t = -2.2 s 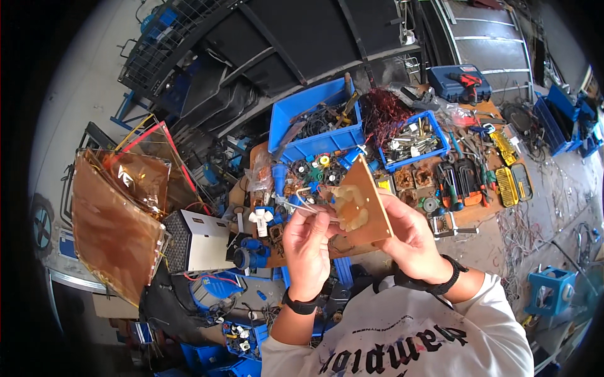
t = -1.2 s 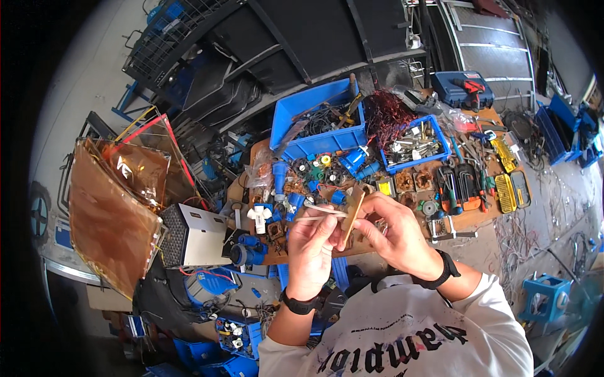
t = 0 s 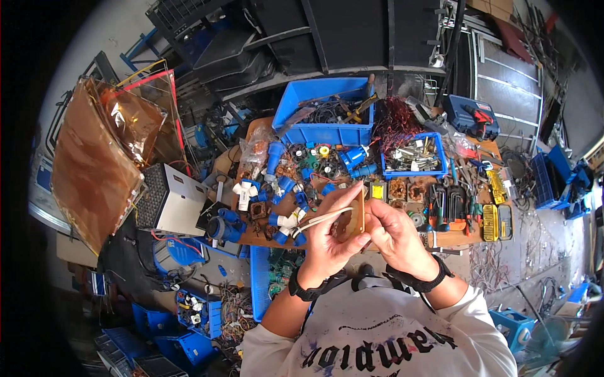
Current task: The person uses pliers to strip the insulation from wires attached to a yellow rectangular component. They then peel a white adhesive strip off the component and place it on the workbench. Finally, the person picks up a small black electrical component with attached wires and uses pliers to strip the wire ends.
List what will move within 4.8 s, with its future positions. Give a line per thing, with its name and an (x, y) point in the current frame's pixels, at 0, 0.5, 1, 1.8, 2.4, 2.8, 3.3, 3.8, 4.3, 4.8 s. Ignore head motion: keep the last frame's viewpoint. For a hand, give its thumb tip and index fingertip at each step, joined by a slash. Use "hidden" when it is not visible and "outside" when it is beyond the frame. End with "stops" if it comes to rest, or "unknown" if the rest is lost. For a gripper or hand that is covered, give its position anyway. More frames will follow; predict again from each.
yellow rectangular board with glue ring: (354, 217) (338, 208) (319, 203) (323, 208) (339, 221) (347, 222) stops
short white wire: (319, 220) (319, 197) (345, 216) (351, 210) (338, 217) (352, 215) (348, 215) (345, 212) stops
left hand: (371, 237)/(353, 183) (360, 230)/(325, 175) (336, 217)/(314, 174) (343, 238)/(318, 179) (369, 249)/(345, 190) (358, 236)/(341, 204) (351, 233)/(343, 220) (363, 246)/(344, 223) (357, 237)/(334, 218) (361, 236)/(343, 218)
right hand: (366, 220)/(367, 223) (363, 228)/(364, 233) (364, 241)/(368, 242) (366, 227)/(357, 214) (358, 219)/(351, 222) (368, 210)/(357, 214) (369, 213)/(361, 217) (367, 216)/(360, 216) (361, 223)/(359, 221) (364, 221)/(362, 220)

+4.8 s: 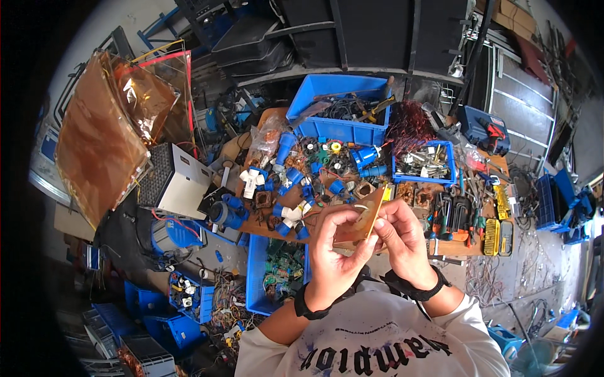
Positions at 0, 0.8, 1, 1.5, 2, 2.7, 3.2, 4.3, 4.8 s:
yellow rectangular board with glue ring: (362, 217) (361, 218) (361, 217) (360, 221) (361, 213) (357, 215) (355, 210) (326, 199) (307, 203)
short white wire: (361, 207) (359, 205) (356, 207) (354, 210) (349, 219) (350, 216) (348, 206) (332, 223) (312, 224)
left hand: (373, 235)/(357, 215) (361, 232)/(343, 216) (362, 231)/(344, 217) (370, 232)/(352, 219) (364, 233)/(352, 221) (351, 232)/(342, 214) (354, 220)/(346, 202) (321, 201)/(316, 187) (304, 206)/(300, 192)
right hand: (378, 221)/(376, 219) (368, 229)/(371, 226) (365, 231)/(368, 226) (366, 232)/(366, 226) (362, 236)/(363, 230) (357, 237)/(358, 230) (361, 225)/(360, 219) (364, 215)/(361, 217) (314, 226)/(315, 228)

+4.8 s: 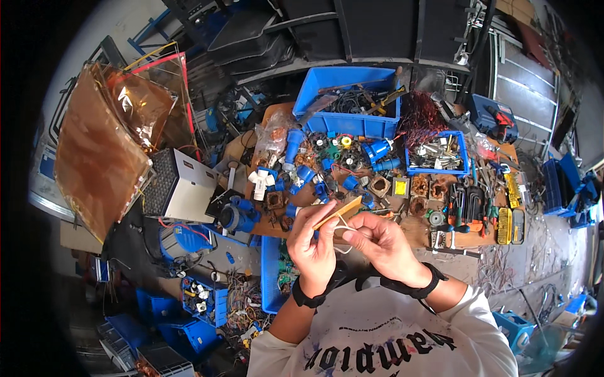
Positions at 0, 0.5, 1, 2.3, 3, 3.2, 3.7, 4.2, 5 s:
yellow rectangular board with glue ring: (338, 213) (286, 205) (265, 212) (228, 259) (233, 249) (224, 251) (225, 258) stops
short white wire: (343, 234) (303, 220) (320, 212) (384, 217) (394, 218) (405, 224) (405, 228) (396, 228) (381, 233)
left hand: (335, 217)/(330, 202) (279, 206)/(276, 195) (246, 201)/(255, 193) (211, 244)/(222, 238) (212, 230)/(237, 217) (202, 236)/(227, 219) (205, 244)/(227, 230) stops
right hand: (346, 237)/(347, 237) (303, 231)/(306, 235) (319, 214)/(317, 228) (385, 222)/(377, 218) (395, 228)/(389, 223) (403, 231)/(396, 227) (401, 237)/(395, 231) (394, 237)/(387, 232) (382, 237)/(371, 237)

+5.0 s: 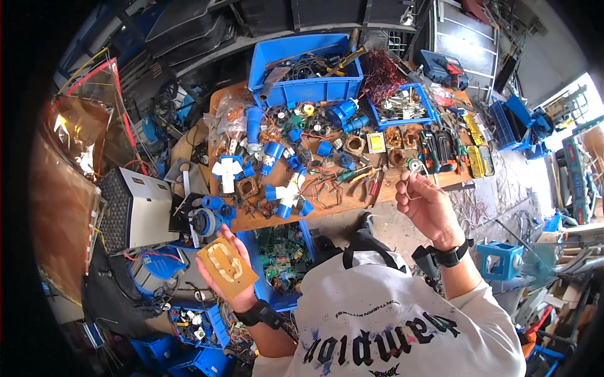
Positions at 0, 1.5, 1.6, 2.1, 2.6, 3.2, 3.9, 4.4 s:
yellow rectangular board with glue ring: (227, 267) (331, 218) (346, 207) (438, 140) (461, 136) (470, 133) (479, 140) (483, 145)
left hand: (198, 256)/(218, 230) (287, 196)/(331, 151) (308, 182)/(347, 142) (466, 174)/(420, 114) (478, 156)/(451, 100) (488, 151)/(449, 98) (498, 158)/(463, 104) (480, 166)/(477, 148)
right hand: (416, 176)/(405, 179) (364, 233)/(349, 241) (378, 220)/(363, 234) (447, 179)/(441, 175) (471, 174)/(467, 167) (480, 169)/(476, 164) (486, 171)/(479, 169) (494, 171)/(486, 171)

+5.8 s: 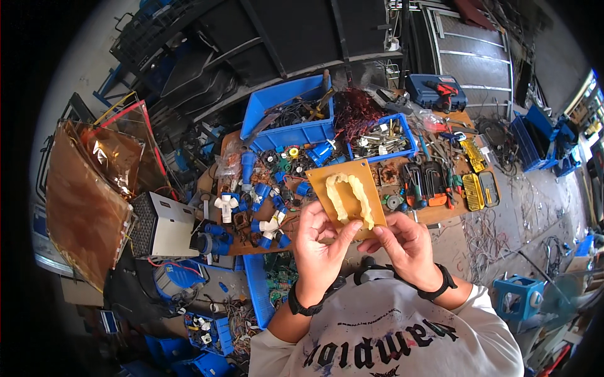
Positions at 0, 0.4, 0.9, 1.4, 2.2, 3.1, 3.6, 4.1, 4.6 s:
yellow rectangular board with glue ring: (347, 199) (344, 198) (347, 190) (302, 204) (312, 217) (319, 210) (323, 216) (324, 218) (326, 220)
left hand: (354, 223)/(333, 200) (348, 218)/(335, 197) (348, 211)/(312, 178) (282, 209)/(308, 166) (317, 228)/(326, 194) (329, 222)/(313, 184) (332, 225)/(317, 193) (333, 227)/(313, 197) (335, 229)/(315, 201)
right hand: (376, 229)/(372, 231) (373, 225)/(368, 228) (375, 218)/(370, 215) (361, 244)/(357, 225) (351, 235)/(362, 232) (340, 227)/(354, 229) (351, 224)/(362, 231) (350, 227)/(360, 234) (351, 230)/(359, 236)

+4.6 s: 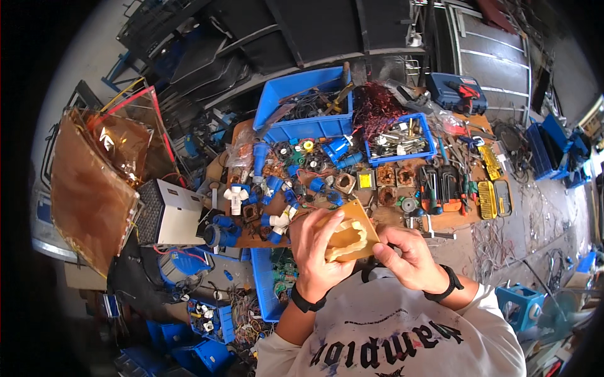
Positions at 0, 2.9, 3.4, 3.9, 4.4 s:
left hand: (355, 241)/(339, 214) (265, 313)/(268, 312) (265, 302)/(268, 302) (284, 251)/(282, 249) (313, 205)/(317, 211)
right hand: (375, 248)/(382, 253) (297, 228)/(302, 233) (334, 250)/(340, 254) (405, 260)/(408, 267) (417, 268)/(418, 272)

